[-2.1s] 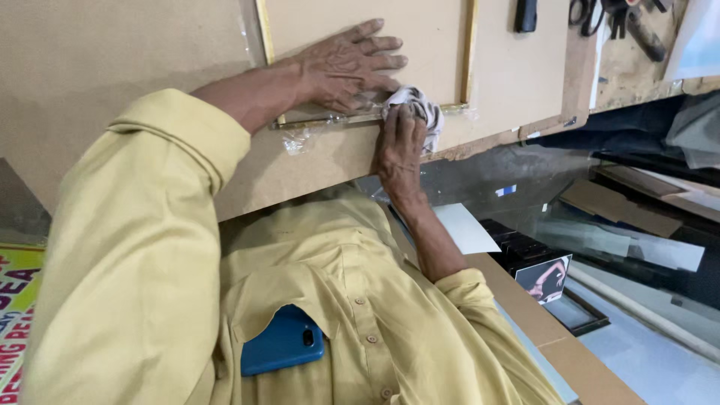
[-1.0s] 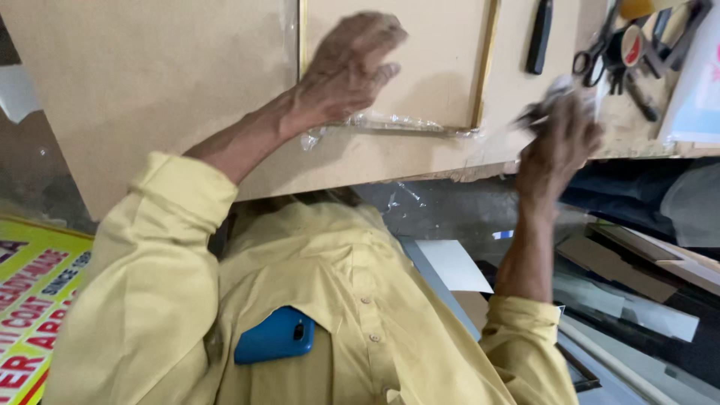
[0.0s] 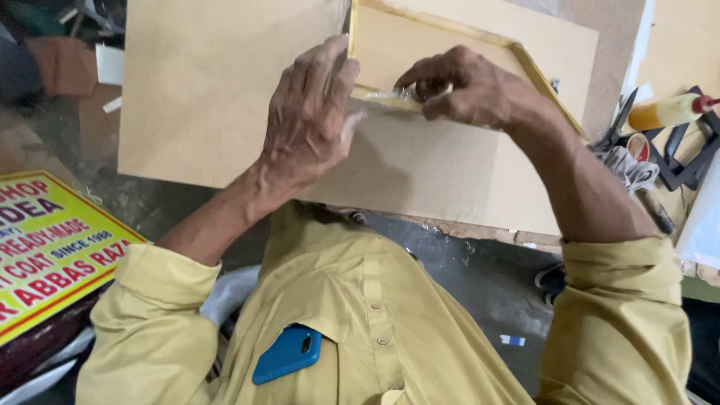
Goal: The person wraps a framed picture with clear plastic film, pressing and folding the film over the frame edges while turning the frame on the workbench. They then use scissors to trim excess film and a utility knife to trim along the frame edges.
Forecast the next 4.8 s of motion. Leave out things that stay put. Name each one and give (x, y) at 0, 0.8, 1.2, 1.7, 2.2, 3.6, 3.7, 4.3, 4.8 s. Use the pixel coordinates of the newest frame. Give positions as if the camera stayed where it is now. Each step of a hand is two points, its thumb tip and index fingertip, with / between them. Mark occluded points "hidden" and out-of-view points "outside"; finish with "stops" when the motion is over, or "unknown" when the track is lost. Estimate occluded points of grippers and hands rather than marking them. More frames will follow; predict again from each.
plastic-wrapped framed picture: (456, 73) (417, 118) (411, 115) (478, 29) (475, 40) (410, 157) (400, 168) (395, 193) (398, 253)
left hand: (361, 121)/(352, 77) (334, 174)/(334, 145) (334, 223)/(332, 145) outside outside (368, 90)/(332, 89) (363, 108)/(325, 106) (325, 125)/(330, 130) (315, 233)/(323, 211)
right hand: (444, 112)/(419, 90) (387, 216)/(386, 172) (404, 193)/(398, 157) outside outside (392, 95)/(400, 106) (377, 112)/(388, 124) (341, 129)/(360, 114) (353, 212)/(342, 176)

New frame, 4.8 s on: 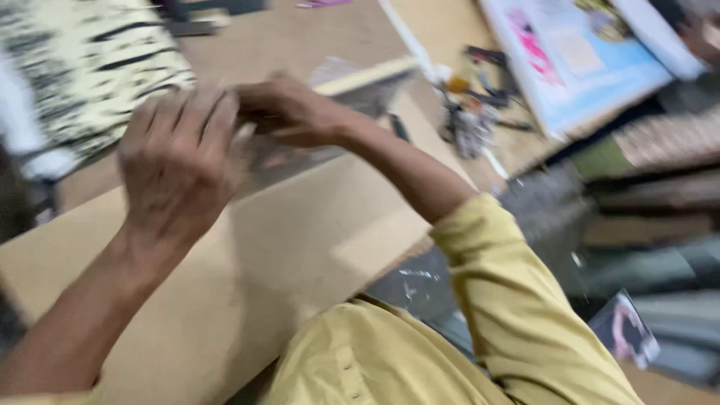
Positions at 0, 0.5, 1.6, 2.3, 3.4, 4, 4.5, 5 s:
plastic-wrapped framed picture: (309, 141) (293, 146) (327, 126) (318, 121) (329, 132) (325, 129) stops
left hand: (231, 139)/(218, 111) (288, 146)/(285, 115) (385, 108)/(380, 85) (390, 67)/(388, 75) (389, 67)/(383, 81) (405, 78)/(394, 79) (417, 65)/(382, 79) (404, 73)/(393, 73)
right hand: (253, 128)/(222, 107) (298, 122)/(284, 69) (416, 65)/(409, 42) (412, 52)/(410, 26) (410, 57)/(405, 46) (421, 63)/(421, 44) stops

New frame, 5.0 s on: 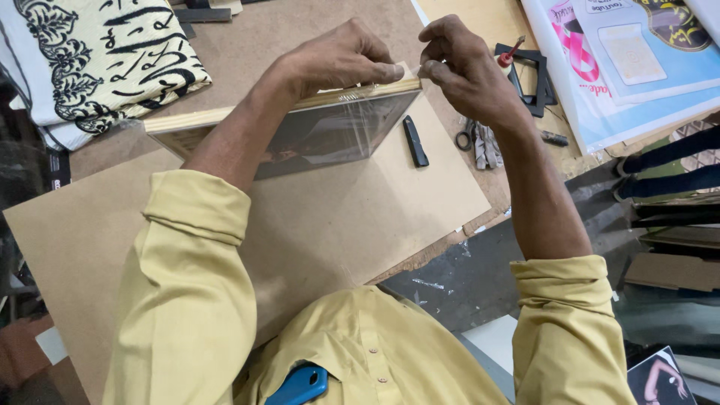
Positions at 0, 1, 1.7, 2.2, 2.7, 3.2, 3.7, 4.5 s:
plastic-wrapped framed picture: (304, 133) (305, 128) (308, 136) (304, 137) (312, 143) (319, 133) (319, 129) (307, 134)
left hand: (399, 77)/(391, 75) (409, 21)/(386, 58) (418, 78)/(409, 82) (395, 80)/(390, 88) (381, 79)/(367, 82) (379, 75)/(364, 84) (362, 76)/(359, 88) (394, 82)/(374, 88)
right hand: (427, 66)/(427, 42) (435, 57)/(434, 39) (429, 67)/(427, 42) (428, 66)/(426, 53) (401, 82)/(409, 83) (406, 68)/(412, 79) (403, 57)/(417, 71) (395, 85)/(393, 83)

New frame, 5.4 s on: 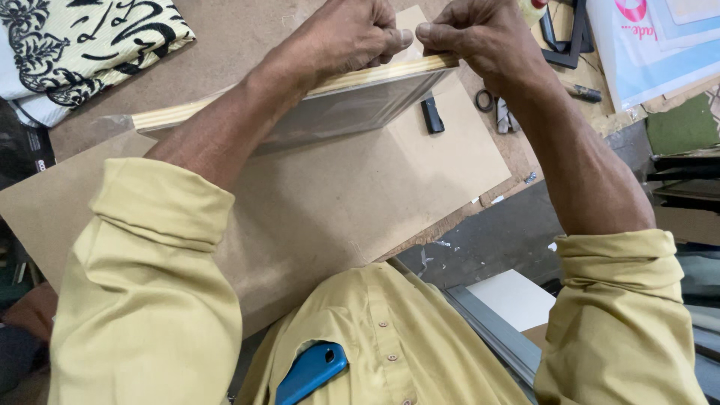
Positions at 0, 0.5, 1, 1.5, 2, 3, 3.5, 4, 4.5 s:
plastic-wrapped framed picture: (313, 113) (305, 107) (276, 109) (316, 102) (313, 108) (310, 100) (304, 80) (302, 81) (341, 70)
left hand: (406, 44)/(385, 63) (393, 51)/(383, 49) (385, 76)/(367, 57) (445, 34)/(429, 36) (433, 32)/(419, 39) (429, 27)/(418, 41) (436, 20)/(430, 20) (401, 29)/(393, 19) (403, 35)/(392, 26)
right hand: (422, 31)/(426, 47) (398, 66)/(401, 31) (415, 62)/(416, 18) (461, 37)/(464, 10) (453, 26)/(443, 24) (434, 62)/(444, 20) (435, 39)/outside (428, 51)/outside (435, 67)/outside

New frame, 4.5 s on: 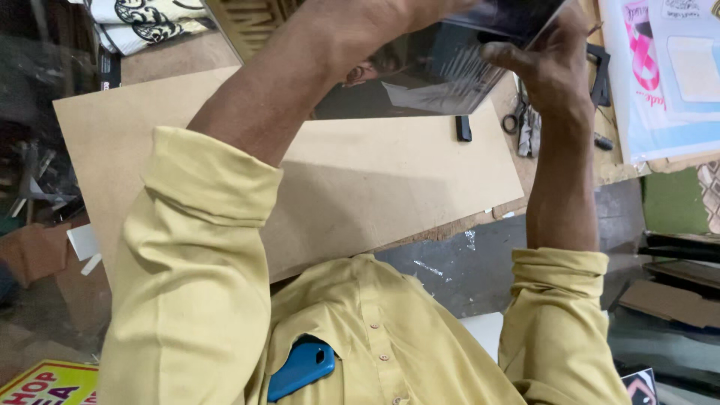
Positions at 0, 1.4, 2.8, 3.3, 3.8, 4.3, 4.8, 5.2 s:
plastic-wrapped framed picture: (399, 56) (375, 61) (385, 69) (380, 59) (382, 45) (372, 50) stops
left hand: (461, 36)/(452, 27) outside unknown
right hand: (484, 68)/outside (477, 46)/(474, 4) outside/(454, 5) (411, 19)/outside (417, 4)/outside outside outside outside

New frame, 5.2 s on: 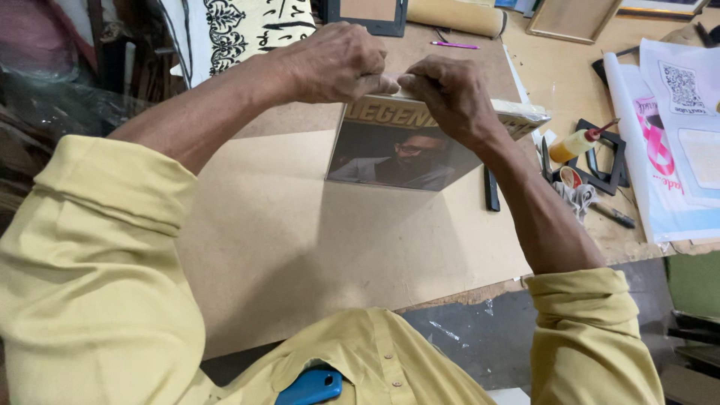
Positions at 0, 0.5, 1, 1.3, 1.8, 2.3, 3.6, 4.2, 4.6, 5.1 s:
left hand: (391, 92)/(345, 83) (377, 74)/(344, 96) (363, 92)/(360, 95) (362, 64)/(356, 57) (375, 95)/(363, 96) (430, 133)/(422, 110) (524, 94)/(503, 97) (511, 112)/(496, 117) (478, 111)/(476, 119) (505, 122)/(495, 111)
right hand: (407, 80)/(407, 83) (397, 84)/(407, 100) (382, 98)/(378, 81) (391, 108)/(390, 98) (440, 102)/(441, 71) (576, 59)/(565, 54) (535, 111)/(531, 107) (521, 102)/(523, 112) (522, 122)/(528, 97) (528, 121)/(533, 87)

